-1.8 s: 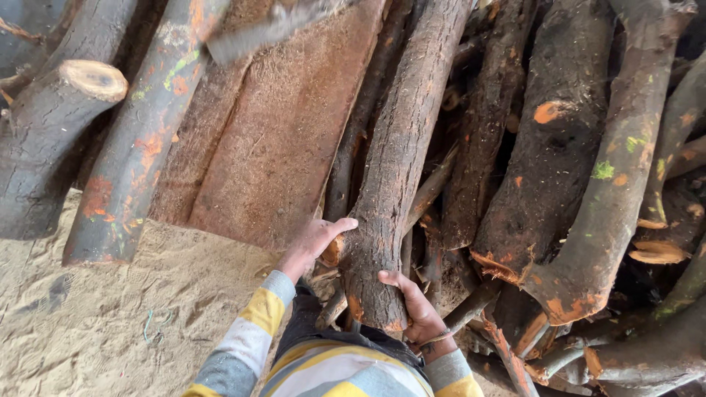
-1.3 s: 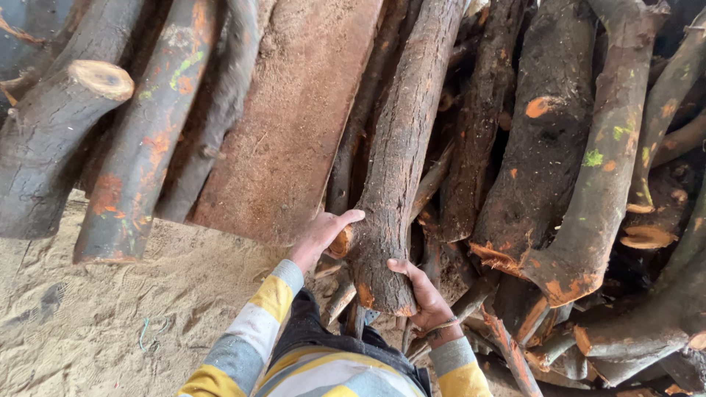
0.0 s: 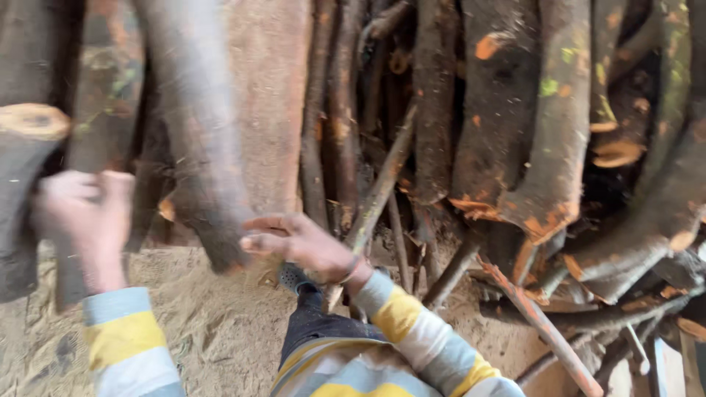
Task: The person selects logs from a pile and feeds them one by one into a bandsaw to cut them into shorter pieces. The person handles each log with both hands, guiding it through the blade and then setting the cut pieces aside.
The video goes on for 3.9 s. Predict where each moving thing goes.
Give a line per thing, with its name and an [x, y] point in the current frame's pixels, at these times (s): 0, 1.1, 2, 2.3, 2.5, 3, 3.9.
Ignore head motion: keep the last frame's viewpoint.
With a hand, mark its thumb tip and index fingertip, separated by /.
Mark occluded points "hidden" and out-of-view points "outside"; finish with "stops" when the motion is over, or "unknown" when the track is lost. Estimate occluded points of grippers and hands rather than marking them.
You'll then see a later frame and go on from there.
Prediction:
thick rough-barked log: [196, 121] [196, 124] [137, 156] stops
green-marked log with flared end: [560, 99] [497, 54] [531, 119] [388, 147] [296, 191] [112, 239] outside
curved gray log with forked end: [662, 210] [662, 210] [662, 210] [662, 210] hidden hidden [463, 200]
left hand: [127, 168]/[112, 168] [246, 206]/[234, 199] [466, 227]/[451, 185] [288, 238]/[304, 236] [210, 305]/[217, 298] outside [275, 294]/[269, 255]
right hand: [252, 244]/[247, 225] [477, 160]/[537, 135] [468, 155]/[493, 168] [463, 124]/[382, 122] [361, 142]/[327, 114] [152, 153]/[118, 154] [385, 291]/[395, 273]

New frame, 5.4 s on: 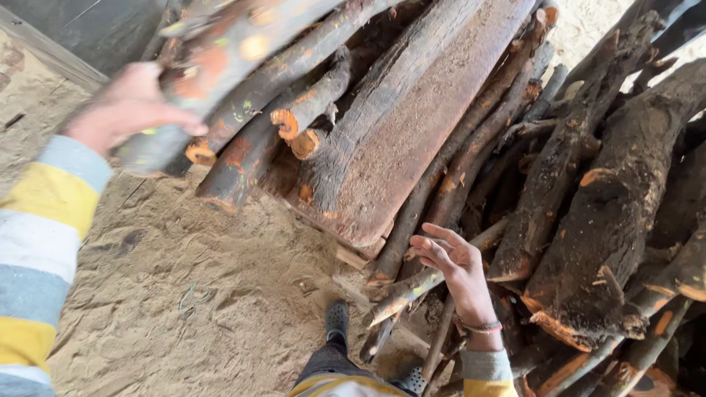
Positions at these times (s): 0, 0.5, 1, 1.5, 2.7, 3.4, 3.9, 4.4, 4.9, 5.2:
curved gray log with forked end: [237, 44] hidden hidden hidden hidden hidden hidden hidden outside outside
slender greenish branch with cut stub: outside outside [644, 283] outside [206, 80] hidden hidden hidden [91, 162] [91, 162]
straight pale mossy log: outside outside outside outside outside outside outside [648, 242] [416, 296] [317, 257]
left hand: [197, 134]/[178, 88] [201, 195]/[206, 194] [505, 396]/[495, 392] outside [147, 130]/[140, 127] [514, 358]/[519, 351] [651, 375]/[595, 371] [578, 279]/[574, 287] outside/[278, 324] outside/[225, 326]
right hand: [429, 243]/[426, 225] [595, 308]/[605, 302] [561, 308]/[566, 305] [634, 297]/[627, 306] [230, 93]/[241, 118] outside outside [665, 353]/[556, 284] [500, 313]/[451, 257] [417, 266]/[349, 220]

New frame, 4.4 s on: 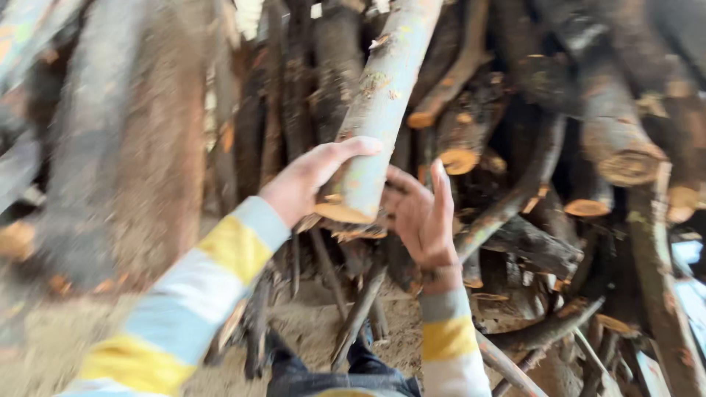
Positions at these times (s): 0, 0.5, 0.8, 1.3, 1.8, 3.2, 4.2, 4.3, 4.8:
straight pale mossy log: [381, 99] [288, 214] [213, 231] outside outside outside stops
long branch with gnarled fork: hidden hidden hidden hidden hidden [284, 233] [178, 225] [139, 233] [147, 230]
thin pale pointed stick: [326, 232] [326, 232] [326, 232] [326, 232] [326, 232] [287, 241] [274, 259] stops
left hand: [361, 150]/[378, 161] outside/[187, 358] outside outside outside [275, 313]/[253, 300] [148, 338]/[130, 309] [119, 350]/[84, 316] [135, 354]/[135, 361]
right hand: [439, 163]/[374, 169] [347, 213]/[282, 196] [273, 223]/[186, 223] outside [157, 198]/[157, 213] [329, 322]/[328, 324] [147, 391]/[168, 357] [148, 367]/[180, 336] [124, 394]/[174, 360]

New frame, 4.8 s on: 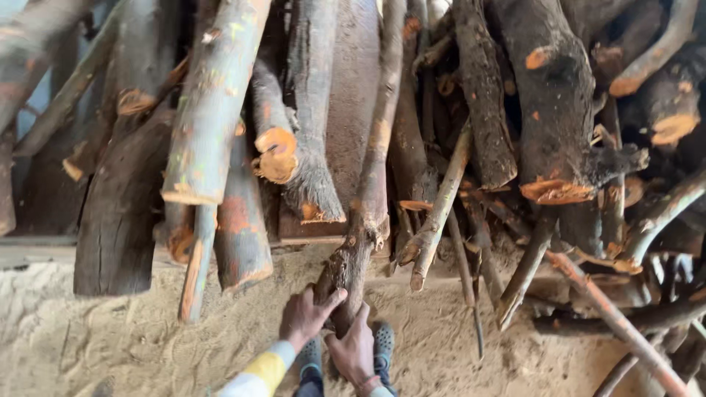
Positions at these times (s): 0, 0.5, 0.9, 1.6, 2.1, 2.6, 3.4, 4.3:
long branch with gnarled fork: [375, 165] [378, 178] [361, 150] outside outside stops
left hand: [343, 292]/[325, 299] [356, 293]/[324, 293] [348, 302]/[336, 314] [51, 269]/[82, 241] outside/[5, 319] outside outside outside
right hand: [331, 328]/[363, 297] [368, 330]/[389, 297] [370, 319]/[383, 276] outside outside outside outside outside

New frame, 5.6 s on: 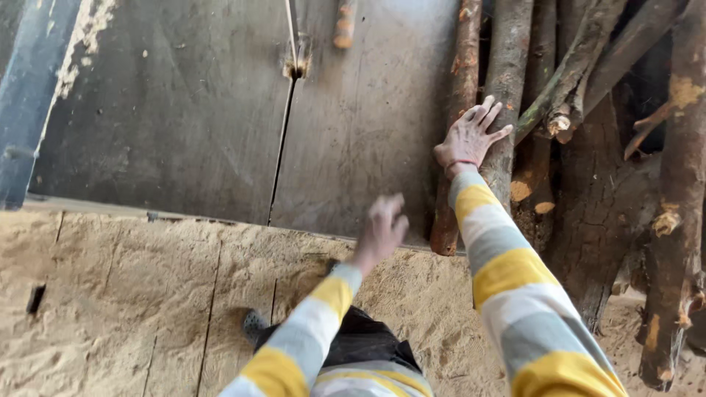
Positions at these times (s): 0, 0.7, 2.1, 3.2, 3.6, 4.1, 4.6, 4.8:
curved gray log with forked end: [507, 72] [507, 72] [507, 72] [507, 72] [507, 72] [507, 72] [507, 72] [494, 153]
reddish-brown branch: [461, 99] [297, 204] [283, 163] [320, 89] [282, 90] [291, 86] [230, 51] [230, 51]
left hand: [404, 215]/[400, 193] [301, 335]/[300, 333] [349, 313]/[314, 260] [303, 195]/[287, 152] [263, 179]/[252, 138] [278, 157]/[265, 111] [244, 99]/[205, 63] [302, 175]/[278, 148]
right hand: [448, 143]/[487, 104] [287, 261]/[333, 222] [318, 254]/[347, 220] [293, 175]/[317, 146] [259, 173]/[288, 141] [275, 153]/[296, 132] [407, 186]/[413, 177] [482, 185]/[520, 163]

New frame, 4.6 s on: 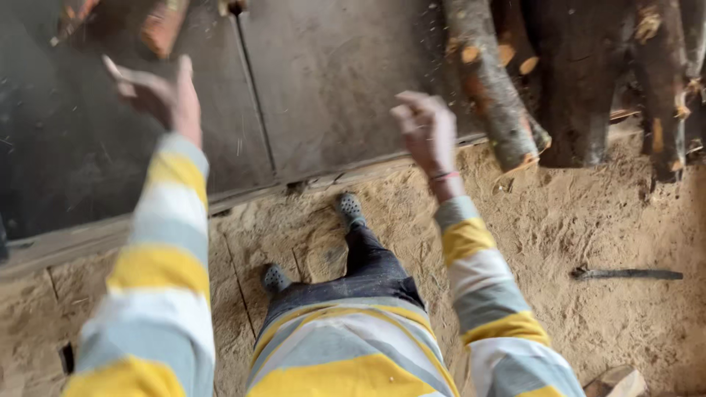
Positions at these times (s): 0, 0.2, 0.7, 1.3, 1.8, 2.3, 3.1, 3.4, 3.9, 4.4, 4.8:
curved gray log with forked end: [472, 39] [487, 40] [483, 12] [374, 175] outside outside outside outside outside [59, 391] outside
left hand: [193, 73]/[134, 41] [286, 136]/[251, 114] [469, 149]/[463, 151] [341, 285]/[333, 270] outside/[252, 379] outside outside outside [47, 382]/[101, 337] outside outside/[20, 396]
right hand: [397, 111]/[400, 99] [469, 86]/[500, 51] [446, 114]/[429, 120] [329, 220]/[310, 215] [238, 300]/[221, 288] outside outside outside [69, 263]/[94, 236] [117, 378]/[126, 360] outside/[23, 339]

